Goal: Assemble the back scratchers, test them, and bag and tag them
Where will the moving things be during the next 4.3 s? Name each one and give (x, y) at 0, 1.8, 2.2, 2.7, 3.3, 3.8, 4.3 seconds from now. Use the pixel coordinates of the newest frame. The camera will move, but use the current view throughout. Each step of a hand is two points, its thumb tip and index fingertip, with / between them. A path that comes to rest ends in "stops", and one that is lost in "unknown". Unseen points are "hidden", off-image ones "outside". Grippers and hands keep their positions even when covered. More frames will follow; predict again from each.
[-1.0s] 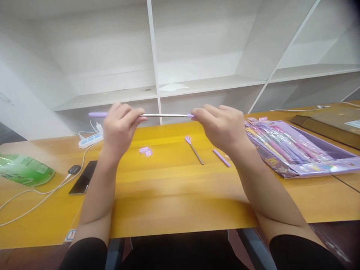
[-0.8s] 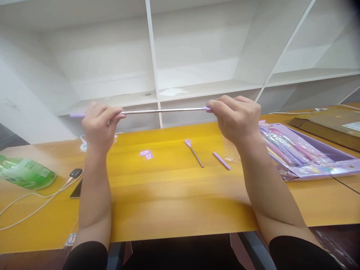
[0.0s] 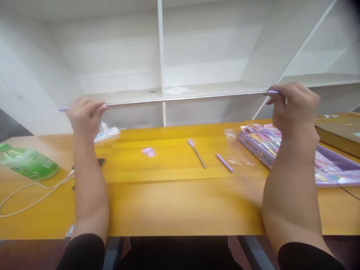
purple telescopic back scratcher: (177, 98) (185, 96) (178, 101) (178, 116) (177, 129) (172, 129) (168, 130)
left hand: (107, 104)/(104, 106) (112, 104)/(114, 101) (132, 108)/(137, 107) (158, 120)/(167, 118) (173, 131)/(178, 131) (172, 131)/(178, 126) (172, 132)/(173, 130)
right hand: (272, 92)/(264, 94) (269, 90)/(272, 88) (241, 94)/(239, 99) (226, 108)/(214, 111) (207, 128)/(200, 130) (197, 129)/(196, 130) (191, 133)/(192, 134)

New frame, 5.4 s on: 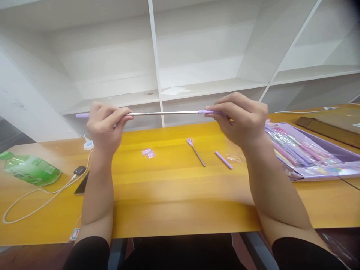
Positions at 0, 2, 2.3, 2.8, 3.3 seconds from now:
purple telescopic back scratcher: (157, 113) (184, 95) (182, 107) (175, 125) (164, 122)
left hand: (133, 117)/(133, 112) (93, 111)/(89, 110) (140, 115)/(141, 117) (163, 125)/(164, 127) (155, 125)/(155, 124)
right hand: (205, 114)/(204, 113) (301, 82)/(287, 77) (251, 91)/(230, 98) (208, 119)/(197, 117) (195, 121)/(183, 114)

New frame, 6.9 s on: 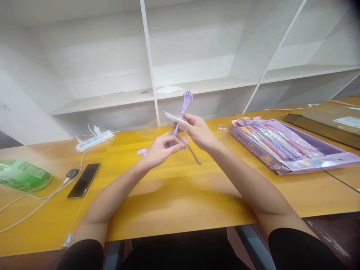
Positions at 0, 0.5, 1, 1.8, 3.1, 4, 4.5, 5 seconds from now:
purple telescopic back scratcher: (180, 120) (177, 140) (176, 137) (173, 148) (184, 130) (183, 133) (158, 120) (151, 125)
clear plastic bag: (169, 122) (129, 110) (124, 112) (123, 118) (140, 114) (140, 141) (115, 121) (129, 124)
left hand: (186, 145)/(183, 149) (145, 116)/(147, 122) (139, 114)/(140, 121) (141, 126)/(140, 125) (144, 116)/(146, 119) (163, 125)/(164, 128) (134, 109)/(138, 111) (155, 120)/(159, 121)
right hand: (175, 119)/(176, 124) (173, 140)/(176, 147) (170, 136)/(175, 145) (169, 144)/(165, 161) (179, 130)/(179, 139) (174, 134)/(174, 120) (181, 128)/(183, 129) (172, 129)/(178, 129)

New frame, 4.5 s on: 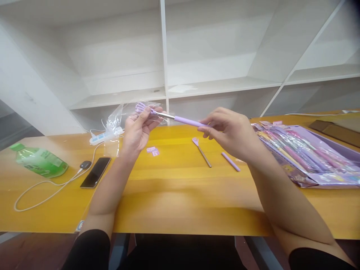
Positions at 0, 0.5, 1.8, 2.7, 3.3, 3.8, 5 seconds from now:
purple telescopic back scratcher: (173, 118) (166, 123) (154, 117) (166, 123) (163, 122) (156, 125) (168, 112)
clear plastic bag: (130, 117) (144, 120) (151, 115) (164, 122) (154, 114) (140, 114) (160, 101)
left hand: (150, 105)/(153, 108) (171, 118)/(174, 119) (177, 128)/(180, 130) (187, 137)/(190, 138) (193, 152)/(192, 139) (192, 147)/(191, 138) (188, 151)/(185, 143)
right hand: (197, 127)/(198, 129) (188, 128)/(194, 128) (193, 142)/(192, 145) (189, 160)/(192, 149) (186, 144)/(197, 144) (183, 144)/(193, 141) (183, 143)/(190, 155)

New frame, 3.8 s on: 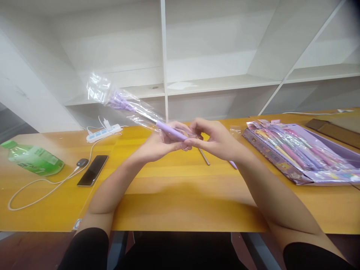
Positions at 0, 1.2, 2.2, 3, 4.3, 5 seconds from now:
purple telescopic back scratcher: (155, 122) (167, 109) (170, 111) (154, 143) (156, 158) (162, 161)
clear plastic bag: (138, 110) (159, 97) (161, 92) (149, 134) (154, 148) (160, 152)
left hand: (192, 145)/(191, 136) (188, 149)/(185, 140) (184, 151)/(185, 143) (140, 102)/(136, 97) (157, 118)/(153, 122) (163, 124)/(161, 127)
right hand: (182, 142)/(193, 139) (183, 141)/(189, 153) (185, 144)/(190, 156) (168, 168)/(173, 175) unknown

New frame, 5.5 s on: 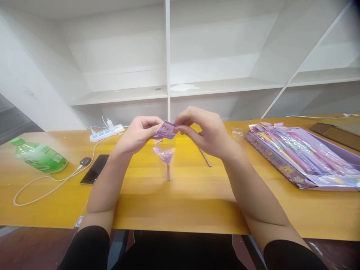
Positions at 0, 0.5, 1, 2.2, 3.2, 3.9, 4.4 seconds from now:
purple telescopic back scratcher: (168, 163) (167, 162) (167, 161) (165, 155) (173, 151) (171, 154) (171, 154)
clear plastic bag: (165, 154) (166, 155) (165, 154) (166, 150) (173, 147) stops
purple paper tag: (166, 130) (164, 135) (164, 138) (169, 129) (172, 124) (170, 129) (171, 130)
left hand: (169, 126)/(166, 134) (170, 123)/(166, 132) (168, 122)/(165, 131) (175, 136)/(172, 132) (178, 126)/(173, 129) (173, 132)/(170, 134) (171, 134)/(171, 136)
right hand: (178, 127)/(175, 128) (177, 127)/(167, 132) (174, 138)/(164, 137) (177, 123)/(167, 123) (168, 128)/(178, 119) (172, 130)/(172, 126) (175, 132)/(171, 127)

